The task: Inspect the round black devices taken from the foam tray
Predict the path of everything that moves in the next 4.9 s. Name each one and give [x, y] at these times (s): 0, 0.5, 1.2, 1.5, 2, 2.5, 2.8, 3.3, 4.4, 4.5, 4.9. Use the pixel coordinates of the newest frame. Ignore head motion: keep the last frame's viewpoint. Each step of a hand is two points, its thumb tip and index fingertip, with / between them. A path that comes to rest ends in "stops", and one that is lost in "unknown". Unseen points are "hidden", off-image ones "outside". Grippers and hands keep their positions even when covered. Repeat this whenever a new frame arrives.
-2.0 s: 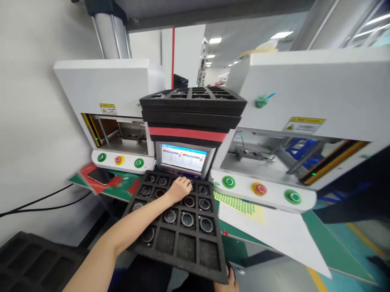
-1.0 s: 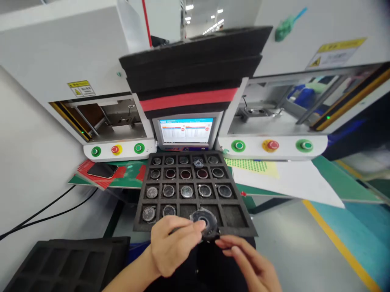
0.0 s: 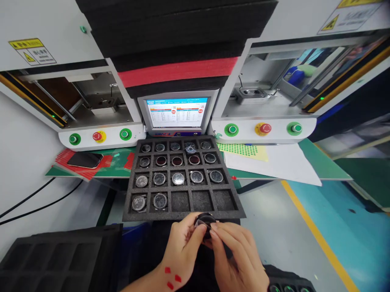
round black watch device: [205, 224] [202, 226] [167, 206] [156, 209] [159, 211] [165, 212] [170, 209] [185, 185] [179, 210] [190, 222] [211, 241]
round black watch device: [191, 148] [191, 148] [191, 148] [187, 149] [189, 148] [191, 157] stops
clear protective film: [205, 221] [230, 228] [220, 149] hidden hidden hidden hidden [220, 168] stops
small red sticker: hidden hidden hidden hidden hidden hidden hidden hidden hidden [219, 261] [226, 245]
left hand: [212, 222]/[219, 219] [195, 210]/[215, 219] [170, 198]/[176, 203] [159, 201]/[167, 205] [164, 204]/[170, 207] [170, 204]/[174, 208] [176, 202]/[180, 204] [184, 190]/[185, 181] [184, 209]/[179, 208] [192, 218]/[192, 214] [214, 259]/[220, 222]
right hand: [215, 231]/[210, 232] [236, 207]/[235, 204] [208, 146]/[213, 147] [187, 156]/[188, 152] [189, 143]/[192, 144] [210, 147]/[215, 147] [213, 151]/[214, 148] [191, 239]/[187, 238] unknown

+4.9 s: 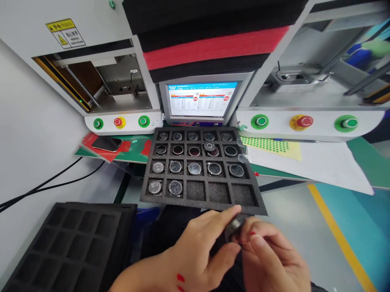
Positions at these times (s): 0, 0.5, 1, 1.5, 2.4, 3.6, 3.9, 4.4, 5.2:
round black watch device: [235, 227] [234, 243] [231, 240] [232, 240] [235, 243] [250, 235] [251, 243] [245, 240] [239, 227]
small red sticker: [252, 234] [252, 250] [251, 256] [244, 258] hidden hidden hidden hidden hidden
left hand: [237, 245]/[247, 211] [246, 282]/[249, 229] [244, 287]/[247, 224] [244, 281]/[244, 222] [248, 276]/[246, 225] [251, 248]/[259, 246] [253, 256]/[256, 250] [239, 245]/[259, 230] [246, 236]/[251, 227]
right hand: [248, 229]/[247, 240] [252, 247]/[248, 257] [250, 251]/[246, 260] [242, 253]/[243, 271] [240, 254]/[241, 249] [254, 235]/[245, 229] [259, 242]/[251, 238] [260, 242]/[254, 243] [257, 234]/[248, 226]

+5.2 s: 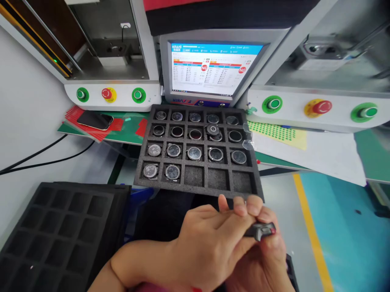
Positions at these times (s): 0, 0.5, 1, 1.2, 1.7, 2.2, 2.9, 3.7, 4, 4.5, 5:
round black watch device: [260, 230] [265, 233] [297, 228] [212, 161] [184, 130] [195, 130] stops
round black watch device: [213, 130] [213, 130] [213, 130] [213, 130] [213, 130] [213, 130] [211, 126] [247, 153] [245, 159] [239, 167] [290, 219]
small red sticker: hidden hidden [291, 226] [216, 157] hidden hidden hidden hidden hidden hidden hidden
small red sticker: hidden hidden hidden hidden hidden hidden [256, 211] [357, 257] [351, 258] [311, 244] [313, 245]
left hand: [261, 236]/[262, 223] [250, 237]/[263, 219] [284, 238]/[285, 225] [220, 161]/[217, 163] [194, 140]/[195, 126] [221, 143]/[228, 135] [215, 129]/[207, 122] [244, 159]/[238, 161] [244, 165]/[237, 166] [239, 174]/[237, 169] [289, 251]/[298, 212]
right hand: [269, 230]/[259, 223] [278, 235]/[264, 233] [295, 225]/[283, 218] [283, 204]/[274, 180] [240, 196]/[239, 193] [223, 202]/[224, 203] [258, 210]/[257, 216] [381, 260]/[310, 245] [386, 268]/[308, 245] [318, 239]/[294, 245] [315, 246]/[303, 250]

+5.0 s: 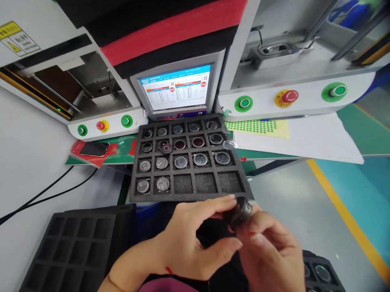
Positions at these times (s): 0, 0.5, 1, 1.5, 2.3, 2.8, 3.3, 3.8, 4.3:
round black watch device: [239, 213] [237, 222] [237, 224] [234, 224] [244, 236] [247, 223] [254, 233] [259, 237] [250, 234]
small red sticker: [252, 234] hidden hidden hidden hidden [236, 214] [253, 238] [246, 235] [240, 232]
left hand: [239, 242]/[243, 206] [241, 254]/[240, 192] [245, 255]/[251, 205] [246, 257]/[248, 208] [263, 283]/[261, 220] [240, 217]/[267, 216] [251, 244]/[260, 224] [244, 242]/[256, 228] [247, 242]/[257, 232]
right hand: [250, 234]/[248, 240] [251, 239]/[249, 243] [246, 239]/[251, 245] [241, 235]/[248, 248] [259, 253]/[243, 214] [263, 240]/[242, 201] [253, 236]/[248, 226] [261, 235]/[254, 233] [242, 243]/[247, 222]

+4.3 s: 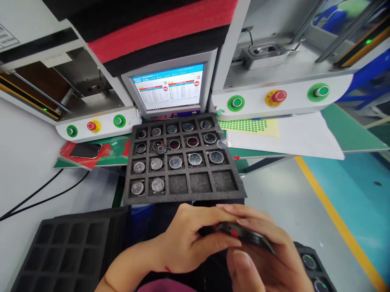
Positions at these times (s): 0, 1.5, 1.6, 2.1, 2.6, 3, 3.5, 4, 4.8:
round black watch device: [244, 235] [230, 221] [232, 218] [230, 214] [204, 194] [192, 185] [195, 183] [201, 182] [172, 168]
small red sticker: [234, 234] hidden hidden hidden [262, 186] [237, 157] hidden hidden hidden
left hand: [241, 243]/[251, 232] [223, 224]/[234, 211] [218, 221]/[230, 208] [213, 216]/[225, 204] [197, 200]/[201, 188] [192, 189]/[192, 181] [194, 187]/[195, 179] [201, 185]/[203, 185] [176, 175]/[168, 159]
right hand: [236, 245]/[241, 224] [243, 239]/[235, 238] [242, 238]/[234, 234] [244, 251]/[231, 239] [260, 188]/[266, 190] [239, 157]/[238, 160] [235, 155]/[236, 159] [242, 201]/[241, 198] [188, 230]/[186, 232]

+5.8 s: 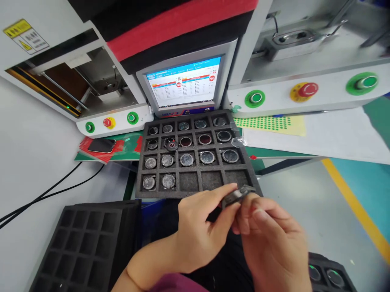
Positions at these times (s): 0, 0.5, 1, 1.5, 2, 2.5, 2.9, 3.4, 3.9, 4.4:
round black watch device: [238, 195] [266, 218] [241, 218] [241, 217] [240, 216] [236, 225] [243, 237] [261, 226] [261, 237] [251, 225]
small red sticker: [254, 208] [287, 223] [269, 229] [253, 234] [251, 232] [243, 243] [236, 245] [266, 230] [262, 230] [258, 231]
left hand: [235, 203]/[239, 188] [267, 251]/[274, 207] [258, 256]/[257, 200] [257, 254]/[254, 198] [258, 256]/[252, 196] [251, 264]/[255, 202] [245, 286]/[267, 231] [262, 236]/[267, 224] [246, 234]/[262, 226] [243, 230]/[248, 220]
right hand: [250, 208]/[248, 222] [293, 219]/[280, 233] [267, 227]/[263, 242] [254, 223]/[258, 243] [253, 224]/[253, 238] [244, 236]/[237, 213] [258, 233]/[242, 218] [271, 231]/[255, 217] [278, 236]/[270, 239] [268, 240]/[252, 224]

